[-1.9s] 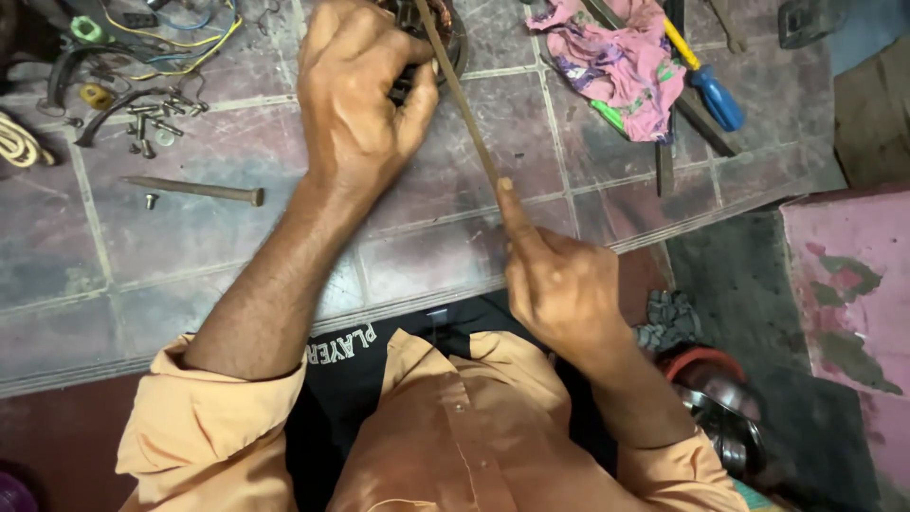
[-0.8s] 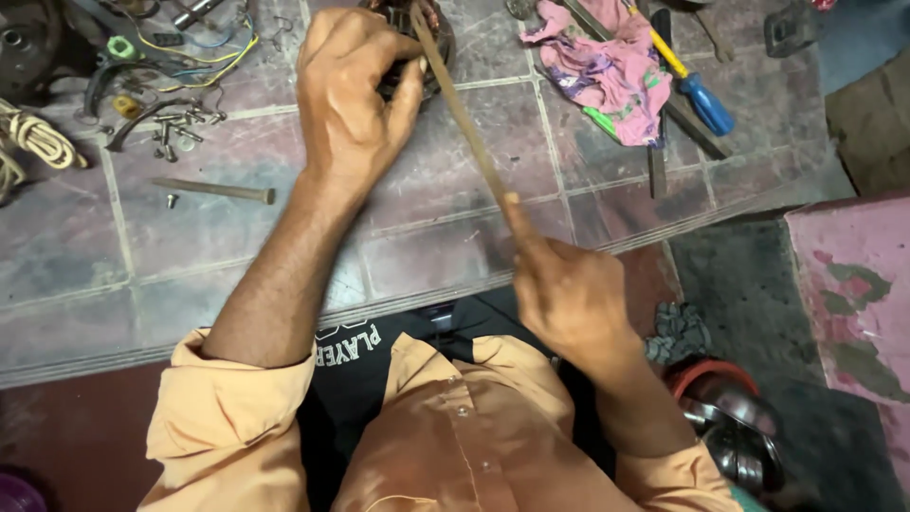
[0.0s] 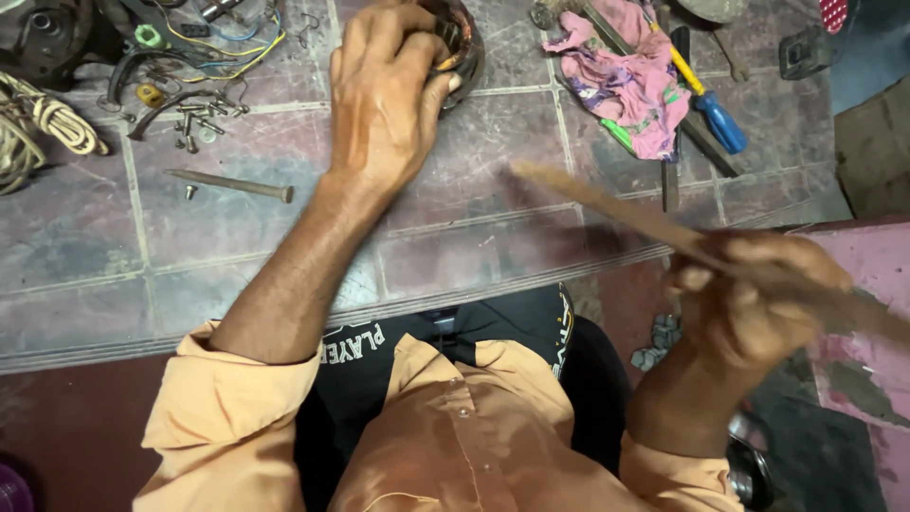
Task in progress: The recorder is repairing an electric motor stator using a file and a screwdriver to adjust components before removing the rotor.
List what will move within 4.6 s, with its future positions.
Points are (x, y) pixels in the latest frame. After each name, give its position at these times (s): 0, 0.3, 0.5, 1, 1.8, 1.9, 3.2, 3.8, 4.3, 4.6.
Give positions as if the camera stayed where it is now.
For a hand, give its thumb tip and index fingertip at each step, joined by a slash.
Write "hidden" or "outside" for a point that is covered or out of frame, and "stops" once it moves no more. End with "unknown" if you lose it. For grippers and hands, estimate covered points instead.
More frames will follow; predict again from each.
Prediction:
motor stator with copper windings: (438, 51) (446, 64) (453, 65) (455, 64) (458, 58) (459, 60) (453, 60) (457, 73) (465, 83) (472, 97)
long flat metal file: (739, 263) (775, 196) (750, 72) (509, 70) (486, 69) (484, 69) (481, 65) (485, 76) stops
left hand: (451, 82)/(439, 56) (457, 97)/(443, 68) (467, 107)/(455, 73) (464, 98)/(464, 76) (464, 91)/(455, 81) (464, 94)/(454, 83) (473, 102)/(463, 82) (446, 46)/(437, 12) (447, 57)/(437, 22) (453, 68)/(443, 36)
right hand: (745, 284)/(739, 247) (724, 195)/(710, 189) (582, 125)/(580, 118) (521, 137)/(544, 55) (510, 157)/(505, 88) (513, 145)/(504, 82) (506, 155)/(502, 87) (508, 159)/(509, 90) (509, 156)/(507, 94) (522, 148)/(517, 83)

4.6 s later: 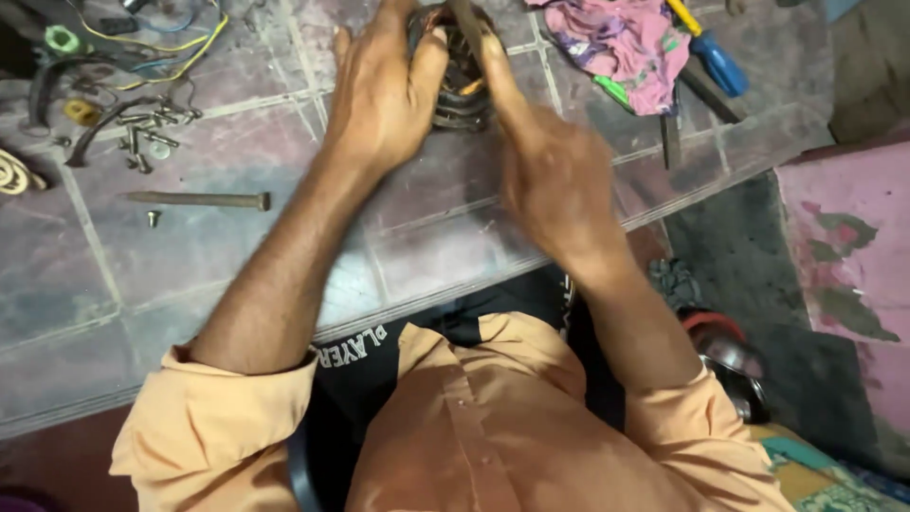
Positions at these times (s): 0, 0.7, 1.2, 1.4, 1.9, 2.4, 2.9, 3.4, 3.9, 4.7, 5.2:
motor stator with copper windings: (456, 67) (443, 63) (441, 62) (435, 55) (431, 55) (434, 53) (421, 50) (437, 44) (437, 58) stops
long flat metal file: (473, 36) (484, 77) (476, 67) (472, 66) (471, 69) (474, 64) (464, 48) (473, 47) (484, 94) (459, 49) (461, 45)
left hand: (433, 36)/(417, 1) (420, 40)/(405, 0) (414, 45)/(395, 10) (405, 33)/outside (408, 32)/outside (404, 32)/(392, 0) (397, 26)/outside (464, 124)/outside (454, 124)/(410, 4) (445, 124)/(395, 9) (452, 123)/(390, 4)
right hand: (519, 118)/(509, 46) (518, 163)/(515, 97) (526, 159)/(507, 92) (516, 154)/(502, 82) (525, 160)/(504, 94) (520, 156)/(499, 92) (514, 129)/(486, 60) (493, 120)/(513, 118) (544, 207)/(556, 190) (490, 130)/(504, 128) (496, 117)/(512, 114)

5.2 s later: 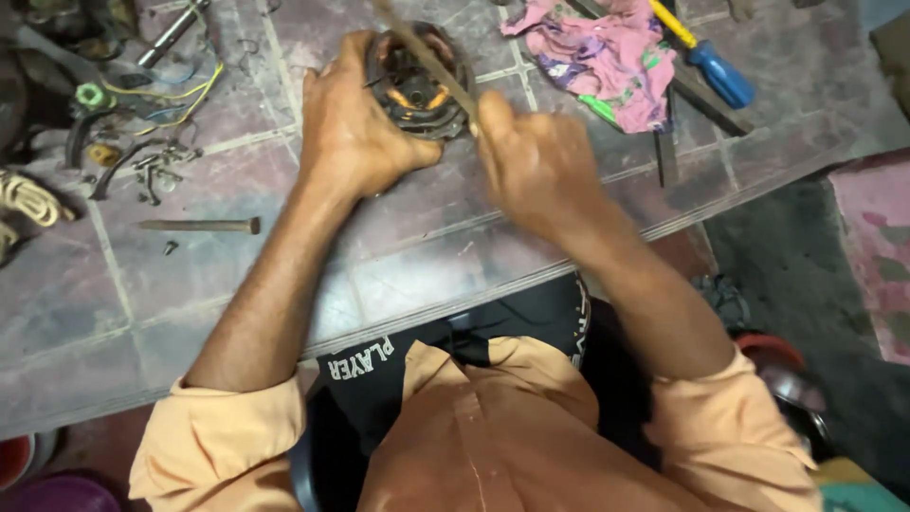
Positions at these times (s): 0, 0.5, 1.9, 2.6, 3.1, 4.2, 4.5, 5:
motor stator with copper windings: (419, 80) (414, 78) (423, 100) (422, 80) (424, 79) (416, 80) (421, 78) (415, 73)
long flat metal file: (434, 68) (461, 105) (646, 85) (455, 72) (447, 71) (433, 69) (474, 114) (464, 101)
left hand: (441, 141)/(374, 39) (433, 140)/(370, 34) (430, 171)/(415, 32) (447, 148)/(384, 23) (448, 146)/(384, 31) (433, 139)/(377, 47) (436, 143)/(377, 43) (429, 132)/(365, 39)
right hand: (475, 130)/(489, 126) (543, 215)/(554, 206) (591, 180)/(584, 173) (493, 149)/(502, 142) (485, 144)/(497, 144) (488, 145)/(500, 134) (543, 225)/(546, 211) (531, 210)/(530, 203)

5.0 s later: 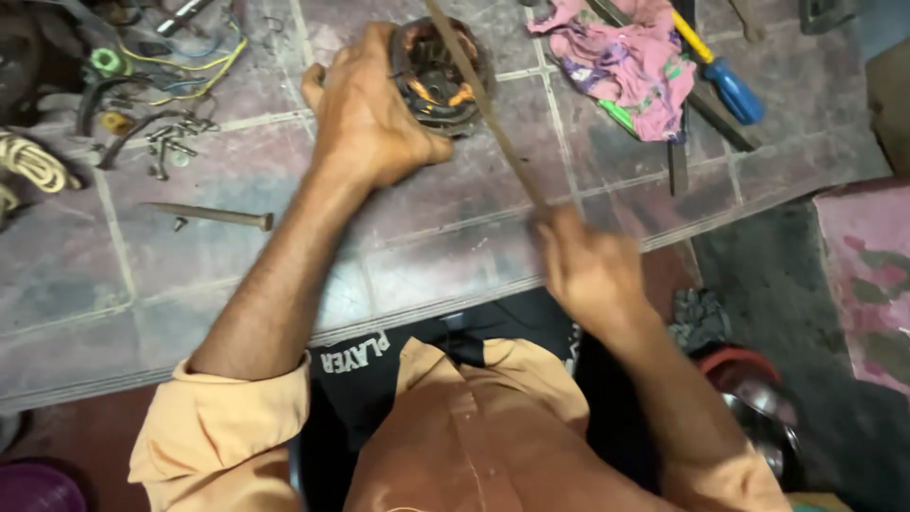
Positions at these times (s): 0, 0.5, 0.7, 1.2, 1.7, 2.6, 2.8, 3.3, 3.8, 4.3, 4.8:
motor stator with copper windings: (439, 75) (440, 81) (427, 78) (424, 70) (423, 70) (430, 71) (441, 70) (430, 56) stops
long flat metal file: (488, 111) (474, 94) (489, 136) (503, 143) (478, 109) (433, 37) (465, 67) (463, 62) (484, 103) (475, 69) (447, 40)
left hand: (446, 137)/(391, 35) (445, 147)/(392, 44) (435, 144)/(386, 43) (429, 134)/(374, 39) (431, 135)/(387, 31) (439, 136)/(380, 36) (436, 136)/(384, 31) (449, 114)/(400, 25) (447, 132)/(394, 26) (446, 122)/(391, 28) (440, 128)/(385, 17)
right hand: (544, 229)/(544, 220) (529, 206)/(539, 190) (546, 242)/(557, 235) (559, 243)/(570, 233) (540, 220)/(552, 212) (455, 91)/(477, 89) (503, 155)/(521, 155) (492, 139)/(511, 143) (531, 200)/(546, 197) (498, 131)/(518, 138) (479, 109)/(499, 109)

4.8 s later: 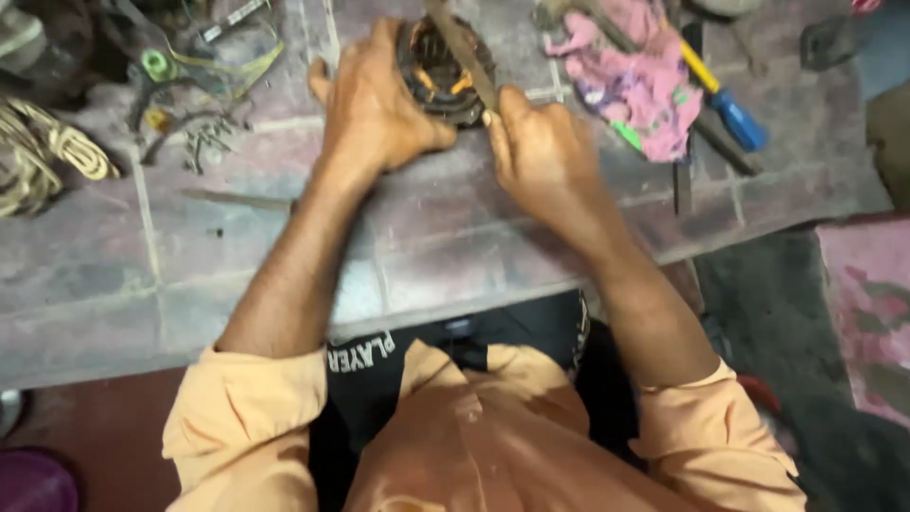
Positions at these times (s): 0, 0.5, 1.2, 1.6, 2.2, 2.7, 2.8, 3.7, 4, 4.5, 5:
motor stator with copper windings: (445, 71) (448, 74) (447, 77) (453, 69) (460, 84) (480, 99) (483, 100) (450, 85) (444, 75) (453, 84) (463, 87)
long flat metal file: (462, 51) (464, 49) (469, 64) (494, 107) (502, 116) (485, 65) (491, 74) (490, 116) (491, 105) (483, 90) (491, 87)
left hand: (451, 134)/(406, 29) (459, 140)/(405, 30) (454, 139)/(400, 41) (453, 129)/(400, 35) (471, 141)/(431, 33) (478, 166)/(447, 44) (478, 165)/(448, 48) (451, 146)/(416, 43) (450, 137)/(413, 33) (459, 147)/(424, 33) (467, 152)/(427, 37)
right hand: (489, 116)/(507, 117) (488, 103)/(503, 100) (484, 121)/(500, 126) (535, 220)/(554, 230) (546, 233)/(545, 174) (510, 137)/(503, 58) (526, 161)/(523, 86) (540, 212)/(528, 143) (533, 190)/(524, 122) (519, 169)/(512, 98) (530, 181)/(516, 106)

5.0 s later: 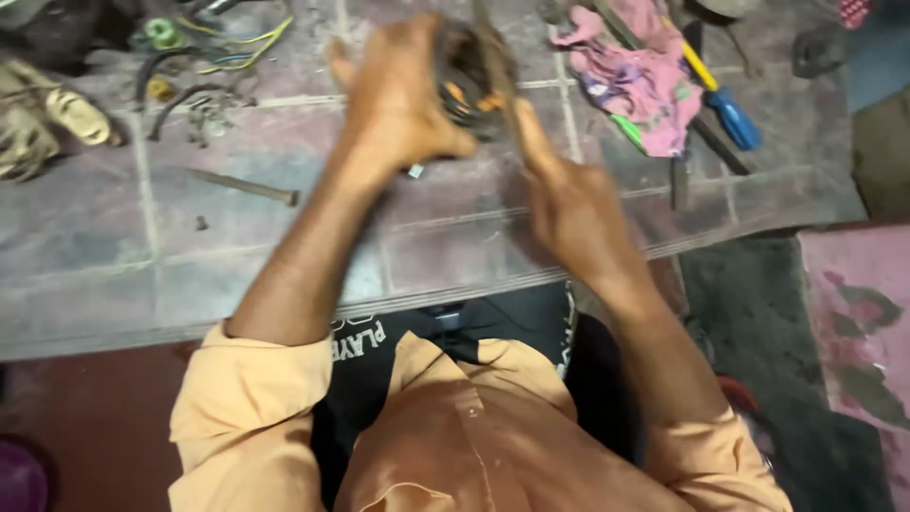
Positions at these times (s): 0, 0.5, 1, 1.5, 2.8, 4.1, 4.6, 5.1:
motor stator with copper windings: (471, 78) (452, 64) (447, 68) (433, 65) (418, 78) (433, 80) (426, 85) (429, 76)
long flat metal file: (502, 78) (490, 82) (480, 71) (468, 87) (541, 77) (533, 95) stops
blue and yellow screwdriver: (687, 51) (687, 51) (687, 51) (687, 51) (687, 51) (687, 51) (702, 64) (558, 191)
left hand: (471, 144)/(437, 26) (459, 132)/(422, 12) (455, 134)/(410, 26) (440, 129)/(391, 26) (445, 129)/(420, 91) (438, 123)/(421, 89) (417, 123)/(415, 96) (430, 102)/(427, 89)
right hand: (535, 176)/(527, 99) (525, 162)/(523, 89) (531, 152)/(515, 76) (512, 172)/(499, 100) (559, 155)/(576, 117) (738, 146)/(769, 119) (758, 173)/(762, 159) (606, 291)/(604, 258)

